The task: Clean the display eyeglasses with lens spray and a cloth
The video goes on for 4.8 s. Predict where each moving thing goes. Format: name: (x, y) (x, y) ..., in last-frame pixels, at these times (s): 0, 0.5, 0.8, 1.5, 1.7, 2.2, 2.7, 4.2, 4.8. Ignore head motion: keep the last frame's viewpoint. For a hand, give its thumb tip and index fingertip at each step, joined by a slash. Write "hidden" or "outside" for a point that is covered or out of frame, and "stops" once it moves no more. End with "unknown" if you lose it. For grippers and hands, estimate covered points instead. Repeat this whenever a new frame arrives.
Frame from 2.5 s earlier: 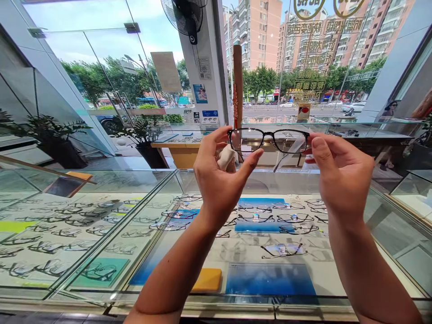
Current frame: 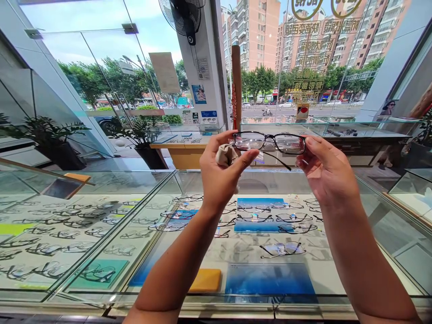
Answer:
black full-rim eyeglasses: (269, 141) (270, 142) (272, 145) (271, 143) (270, 143) (273, 145) (284, 149) (250, 229) (256, 229)
beige cleaning cloth: (226, 156) (226, 159) (233, 166) (230, 156) (227, 157) (240, 167) (250, 189) (244, 198) (255, 213)
left hand: (260, 153)/(238, 133) (258, 156)/(235, 130) (268, 160)/(240, 137) (260, 156)/(241, 137) (260, 155)/(240, 136) (251, 152)/(252, 141) (263, 156)/(268, 170) (245, 201)/(245, 202) (255, 217)/(254, 218)
right hand: (305, 140)/(304, 137) (304, 139)/(302, 136) (300, 139)/(296, 136) (304, 138)/(302, 135) (298, 140)/(296, 138) (295, 153)/(297, 136) (282, 162)/(285, 158) (259, 234)/(262, 235) (270, 209)/(274, 212)

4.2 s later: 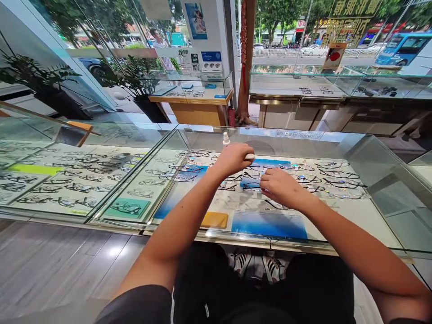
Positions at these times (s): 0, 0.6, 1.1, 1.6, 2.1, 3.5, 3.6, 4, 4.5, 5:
thin half-rim eyeglasses: (255, 175) (267, 173) (280, 165) hidden hidden hidden hidden hidden hidden hidden
beige cleaning cloth: (250, 157) (259, 172) (253, 155) (253, 85) (258, 97) (246, 103) (249, 101) (252, 106) (238, 89) (252, 98)
left hand: (250, 160)/(251, 161) (260, 176)/(258, 176) (258, 162)/(256, 164) (286, 81)/(275, 94) (294, 92)/(279, 104) (278, 114)/(268, 116) (282, 108)/(270, 112) (285, 118)/(269, 119) (275, 82)/(262, 93) (285, 98)/(276, 104)
right hand: (262, 190)/(265, 191) (277, 169)/(281, 172) (305, 153)/(308, 155) (305, 116)/(315, 115) (284, 104)/(294, 104) (325, 83)/(327, 89) (310, 84)/(320, 82) (283, 101)/(315, 69) (305, 106)/(308, 71) (265, 121)/(268, 101)

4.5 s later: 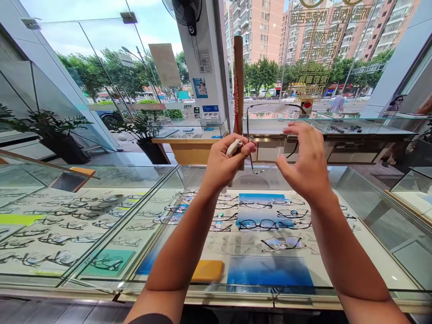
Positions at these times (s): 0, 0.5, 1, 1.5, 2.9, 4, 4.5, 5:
thin half-rim eyeglasses: (250, 137) (262, 145) (267, 149) (271, 149) (276, 148) (276, 145) (283, 144) (283, 144)
beige cleaning cloth: (234, 148) (244, 154) (233, 148) hidden (231, 173) (244, 186) (241, 181) (224, 184)
small white spray bottle: (224, 184) (224, 184) (224, 184) (224, 184) (230, 144) (255, 161) (249, 154) (231, 166)
left hand: (258, 145)/(251, 149) (267, 154)/(262, 156) (249, 142)/(251, 146) (228, 178)/(221, 172) (237, 148)/(238, 154) (267, 156)/(258, 166) (258, 158)/(253, 160) (237, 171)/(232, 171)
right hand: (284, 155)/(281, 135) (255, 169)/(256, 154) (257, 161)/(254, 154) (263, 158)/(261, 153) (269, 151)/(264, 160) (269, 147)/(263, 155) (276, 142)/(271, 147) (277, 142)/(271, 148)

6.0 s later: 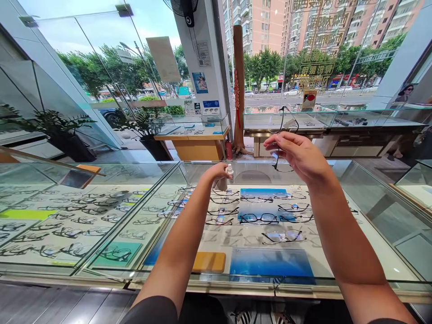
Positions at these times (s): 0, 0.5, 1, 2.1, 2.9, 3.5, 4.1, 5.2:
thin half-rim eyeglasses: (281, 139) (282, 138) (275, 147) (268, 149) (277, 138) (276, 138) stops
beige cleaning cloth: (220, 184) (207, 166) (252, 172) (247, 179) (258, 171) (256, 175) (258, 176) (252, 162)
left hand: (231, 179)/(228, 175) (214, 154)/(217, 150) (251, 150)/(246, 147) (256, 154)/(250, 152) (267, 154)/(256, 148) (272, 160)/(270, 153) (269, 158)/(267, 163) (270, 147)/(270, 143)
right hand: (273, 136)/(267, 144) (275, 136)/(269, 144) (273, 149)/(264, 158) (266, 151)/(259, 158) (269, 144)/(260, 146) (272, 142)/(264, 145) (270, 145)/(263, 148) (269, 142)/(270, 145)

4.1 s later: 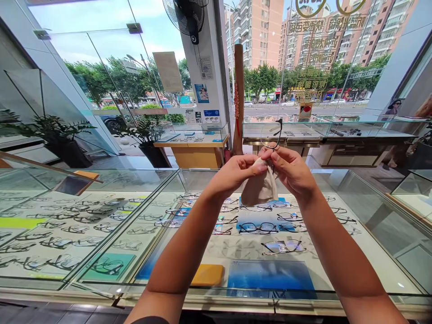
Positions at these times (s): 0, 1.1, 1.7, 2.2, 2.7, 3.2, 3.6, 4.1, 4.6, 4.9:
thin half-rim eyeglasses: (274, 149) (273, 148) (270, 157) (265, 164) (265, 164) (265, 163) (265, 169) (272, 153) (267, 155) (269, 155)
beige cleaning cloth: (259, 184) (253, 171) (251, 166) (251, 167) (252, 169) (251, 173) (253, 176) (227, 151) (238, 163) (236, 164)
left hand: (270, 167)/(268, 172) (270, 157)/(270, 153) (247, 142)/(250, 158) (263, 162)/(259, 156) (257, 152)/(256, 159) (253, 148)/(253, 161) (256, 148)/(251, 161) (240, 144)/(232, 157) (270, 170)/(257, 136) (269, 170)/(253, 137)
right hand: (271, 155)/(263, 158) (269, 152)/(271, 155) (269, 160)/(271, 163) (264, 170)/(266, 175) (264, 170)/(267, 174) (263, 171)/(265, 177) (258, 176)/(258, 179) (273, 154)/(274, 161) (277, 157)/(278, 171) (282, 157)/(280, 161)

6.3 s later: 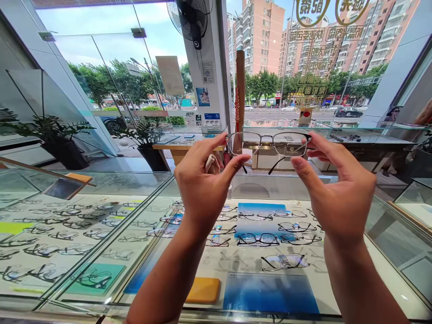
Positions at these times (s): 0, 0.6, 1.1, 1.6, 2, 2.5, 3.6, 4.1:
thin half-rim eyeglasses: (267, 143) (268, 144) (266, 145) (265, 146) (265, 146) (265, 145) (262, 144) (257, 144)
beige cleaning cloth: (213, 164) (218, 164) (213, 162) (214, 163) (215, 163) (219, 161) stops
left hand: (248, 159)/(231, 136) (253, 158)/(235, 141) (250, 159)/(231, 140) (250, 157)/(234, 139) (251, 158)/(234, 139) (253, 158)/(235, 139) (254, 156)/(234, 135) (250, 152)/(222, 128)
right hand: (294, 160)/(307, 132) (296, 160)/(307, 133) (291, 160)/(301, 137) (289, 161)/(298, 139) (289, 161)/(297, 139) (290, 160)/(302, 136) (291, 162)/(300, 134) (288, 160)/(296, 132)

